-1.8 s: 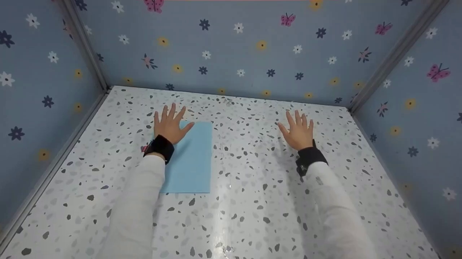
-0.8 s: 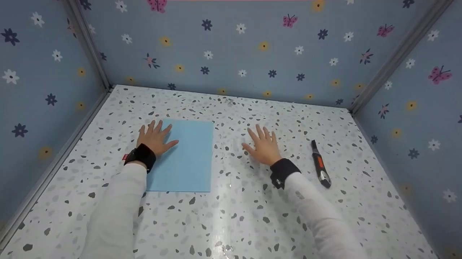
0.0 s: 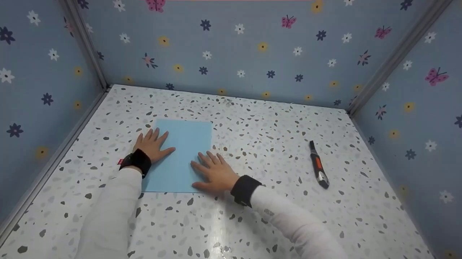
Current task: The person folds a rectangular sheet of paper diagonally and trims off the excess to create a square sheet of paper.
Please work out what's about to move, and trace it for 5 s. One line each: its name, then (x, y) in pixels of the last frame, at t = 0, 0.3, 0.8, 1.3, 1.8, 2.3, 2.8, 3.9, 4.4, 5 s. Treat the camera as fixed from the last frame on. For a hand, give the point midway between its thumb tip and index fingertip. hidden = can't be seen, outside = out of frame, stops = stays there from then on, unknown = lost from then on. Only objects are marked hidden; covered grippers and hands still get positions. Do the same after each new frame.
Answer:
light blue paper sheet: (180, 154) (180, 154) (180, 154) (182, 155) (190, 160) (201, 163) (205, 163) (220, 165) (220, 165) (224, 160)

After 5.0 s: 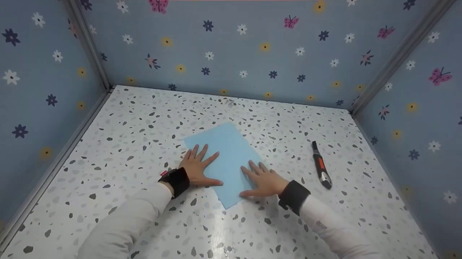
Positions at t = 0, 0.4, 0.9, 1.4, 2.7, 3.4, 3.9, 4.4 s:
light blue paper sheet: (227, 160) (232, 156) (233, 156) (233, 155) stops
left hand: (214, 164) (221, 161) (223, 161) (225, 169) (226, 167) (225, 168) (223, 165) (221, 164)

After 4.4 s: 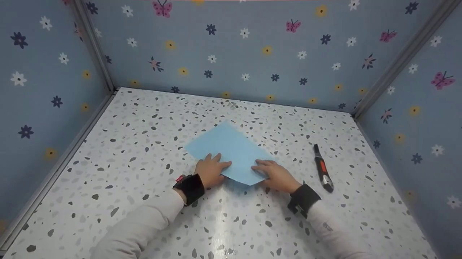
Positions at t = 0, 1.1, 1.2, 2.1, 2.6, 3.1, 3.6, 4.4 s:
light blue paper sheet: (233, 155) (227, 151) (227, 151) (225, 150) stops
left hand: (222, 166) (214, 167) (213, 168) (222, 151) (223, 157) (224, 158) (225, 158) (225, 154)
right hand: (252, 171) (258, 166) (258, 166) (256, 151) (253, 150) (238, 158) unknown

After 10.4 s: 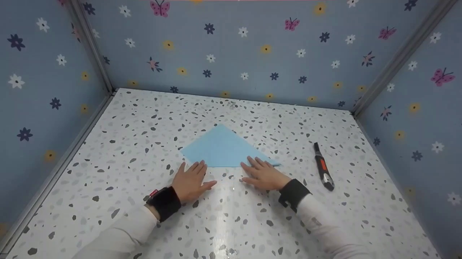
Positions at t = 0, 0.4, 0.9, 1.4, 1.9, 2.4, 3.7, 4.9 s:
left hand: (204, 171) (200, 171) (207, 173) (217, 171) (219, 165) (230, 167) (233, 166) unknown

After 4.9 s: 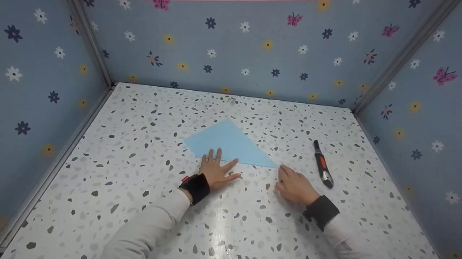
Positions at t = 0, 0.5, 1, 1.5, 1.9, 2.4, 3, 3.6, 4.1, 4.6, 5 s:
right hand: (274, 171) (271, 171) (260, 169) (249, 167) (243, 166) stops

